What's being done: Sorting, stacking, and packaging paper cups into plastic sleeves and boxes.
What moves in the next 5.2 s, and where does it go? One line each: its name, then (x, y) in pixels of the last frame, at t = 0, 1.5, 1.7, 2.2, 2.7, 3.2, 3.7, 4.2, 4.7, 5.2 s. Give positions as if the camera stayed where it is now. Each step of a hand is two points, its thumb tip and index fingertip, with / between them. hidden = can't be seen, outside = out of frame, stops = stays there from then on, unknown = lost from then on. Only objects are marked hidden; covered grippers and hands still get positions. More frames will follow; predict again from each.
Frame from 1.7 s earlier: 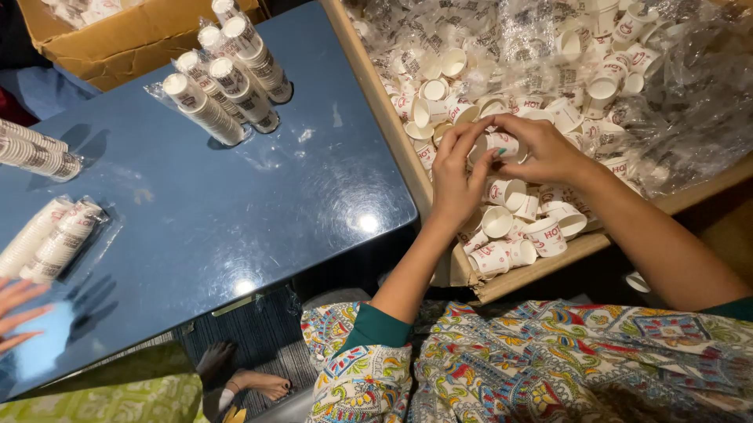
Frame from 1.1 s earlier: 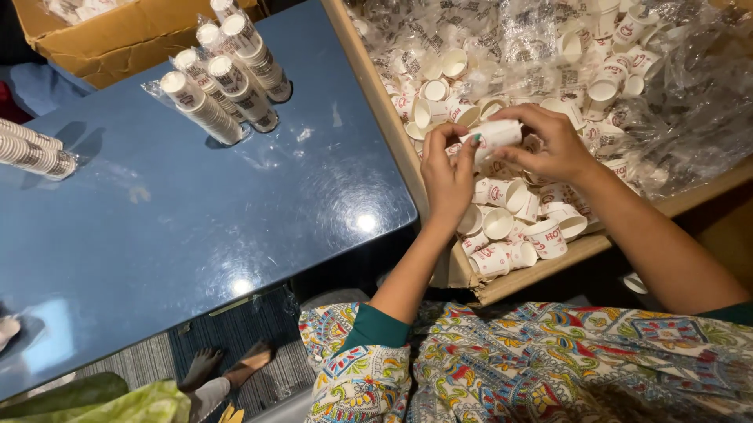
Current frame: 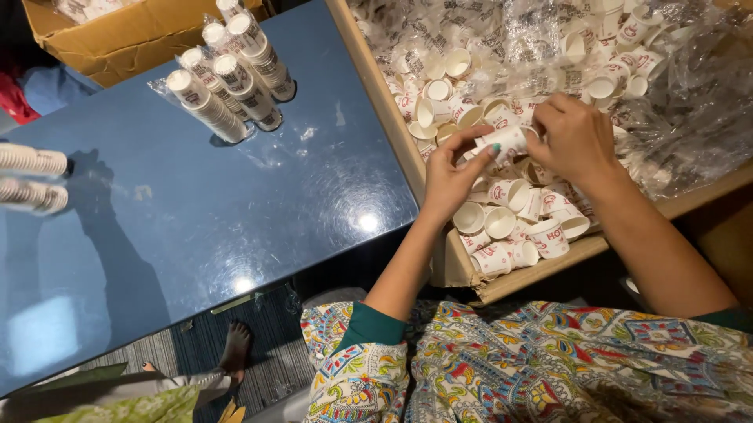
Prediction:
left hand: (493, 150)/(490, 129) (496, 154)/(489, 122) (494, 152)/(491, 124) (479, 145)/(482, 122) (481, 144)/(478, 120) (492, 146)/(481, 121) (494, 151)/(482, 121) (490, 151)/(480, 126) (492, 151)/(484, 128) (489, 141)/(484, 127)
right hand: (529, 134)/(539, 126) (522, 138)/(530, 92) (530, 128)/(544, 74) (508, 139)/(502, 108) (518, 117)/(518, 110) (511, 154)/(529, 151) (520, 125)/(518, 127) (511, 153)/(500, 137) (526, 128)/(525, 91) (531, 166)/(509, 115)

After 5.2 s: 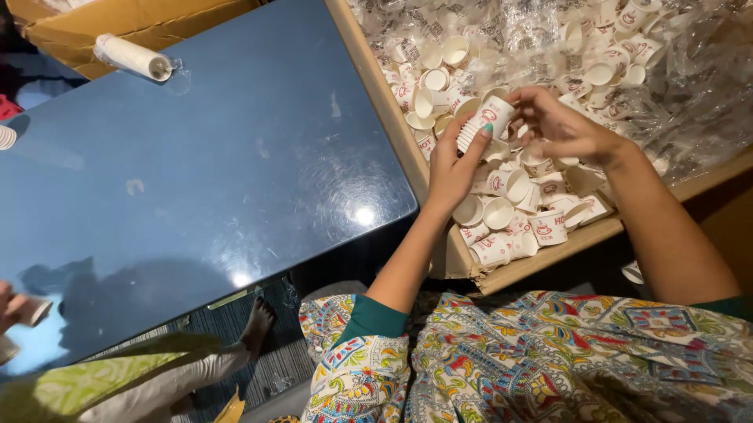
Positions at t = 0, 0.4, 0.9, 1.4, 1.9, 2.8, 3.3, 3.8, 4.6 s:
stack of white paper cups: (484, 125) (481, 130) (484, 124) (464, 124) (468, 127) (491, 127) (495, 131) (490, 134) (501, 143)
left hand: (485, 130)/(480, 116) (479, 131)/(473, 117) (482, 131)/(467, 118) (470, 127)/(458, 107) (475, 131)/(465, 111) (495, 140)/(484, 115) (497, 139)/(492, 125) (496, 134)/(487, 117) (502, 141)/(492, 141)
right hand: (528, 155)/(505, 102) (521, 152)/(513, 117) (531, 121)/(536, 117) (488, 196)/(480, 163) (516, 117)/(520, 68) (519, 93)/(514, 80) (544, 72)/(551, 60) (530, 90)/(535, 80) (539, 110)/(554, 116)

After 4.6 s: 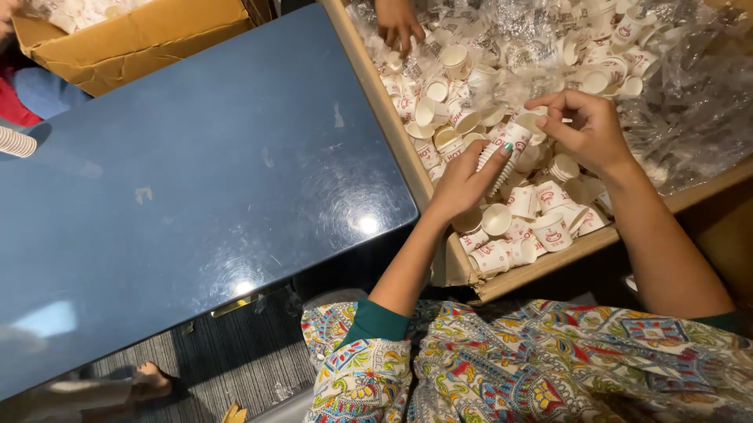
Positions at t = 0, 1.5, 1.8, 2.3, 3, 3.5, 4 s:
stack of white paper cups: (502, 153) (507, 155) (507, 161) (501, 137) (500, 137) (514, 143) (522, 138)
short stack of paper cups: hidden (542, 127) (560, 119) hidden hidden hidden hidden
left hand: (504, 151)/(494, 151) (508, 151)/(499, 143) (505, 154)/(507, 154) (493, 139)/(494, 125) (488, 137)/(496, 125) (504, 145)/(499, 129) (514, 148)/(513, 106)
right hand: (540, 121)/(554, 127) (533, 147)/(543, 95) (549, 139)/(558, 107) (543, 115)/(534, 103) (531, 154)/(528, 123) (570, 126)/(561, 75) (581, 116)/(619, 44)

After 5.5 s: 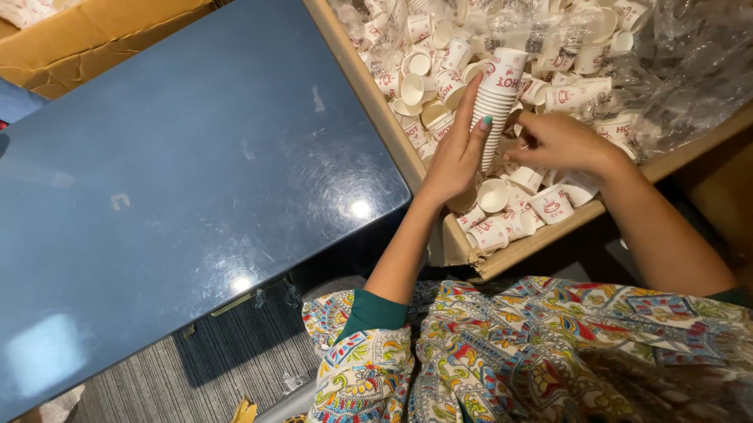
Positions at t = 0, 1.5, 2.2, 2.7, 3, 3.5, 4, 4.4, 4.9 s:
stack of white paper cups: (495, 106) (511, 118) (503, 113) stops
left hand: (487, 117)/(478, 74) (503, 130)/(499, 89) (493, 127)/(490, 87) stops
right hand: (507, 160)/(510, 139) (537, 100)/(533, 98) (531, 94)/(505, 88) (529, 109)/(506, 85) (529, 112)/(508, 83) (521, 119)/(505, 83) (519, 130)/(506, 81) (515, 137)/(503, 82) (513, 140)/(503, 81)

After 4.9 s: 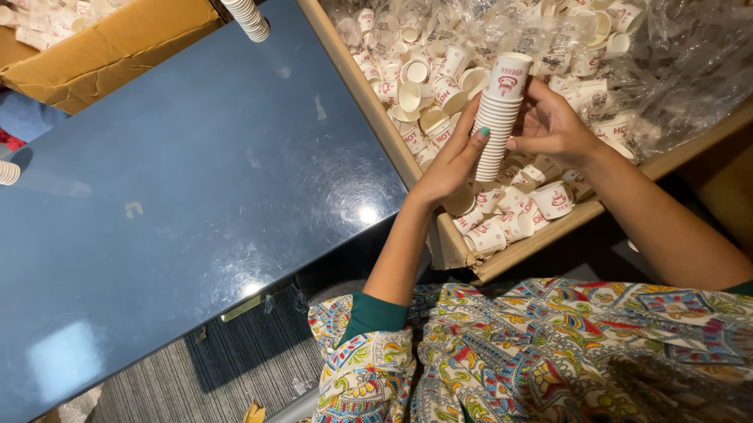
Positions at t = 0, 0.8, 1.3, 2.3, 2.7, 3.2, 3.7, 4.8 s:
stack of white paper cups: (499, 115) (498, 114) (498, 114) (494, 114) (494, 114) (474, 103) (300, 136) (256, 185)
clear printed plastic sleeve: hidden hidden hidden hidden hidden hidden (554, 47) (317, 207)
left hand: (486, 130)/(485, 92) (486, 130)/(486, 93) (485, 131)/(483, 94) (483, 127)/(483, 92) (480, 128)/(480, 92) (461, 122)/(457, 84) (309, 158)/(278, 135) (325, 237)/(306, 215)
right hand: (509, 143)/(497, 86) (505, 154)/(499, 82) (503, 159)/(496, 82) (496, 168)/(514, 63) (496, 168)/(521, 64) (488, 170)/(515, 57) (583, 47)/(568, 19) (324, 202)/(279, 156)

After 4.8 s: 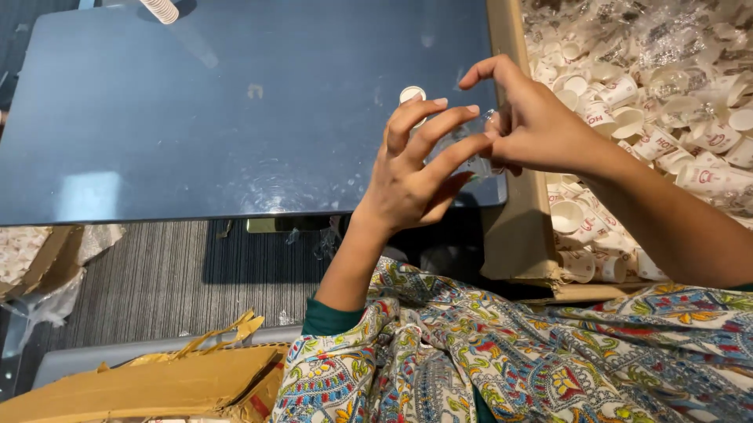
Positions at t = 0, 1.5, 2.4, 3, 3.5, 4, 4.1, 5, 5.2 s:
stack of white paper cups: (413, 108) (413, 108) (421, 116) (397, 154) (418, 182) (421, 124) (419, 127) (406, 106) (392, 89)
clear printed plastic sleeve: (480, 143) (458, 98) (423, 113) (396, 162) (419, 183) (421, 121) (420, 125) (407, 107) (393, 90)
left hand: (472, 173)/(484, 140) (387, 90)/(398, 98) (401, 129)/(388, 134) (398, 124)/(391, 127) (365, 132)/(401, 93) (439, 141)/(401, 108) (435, 142)/(406, 111) (372, 123)/(385, 119) (394, 124)/(342, 106)
right hand: (479, 145)/(467, 87) (420, 60)/(419, 67) (430, 129)/(431, 123) (417, 93)/(411, 103) (418, 167)/(415, 152) (451, 112)/(457, 102) (439, 135)/(434, 115) (416, 102)/(423, 64) (386, 86)/(390, 58)

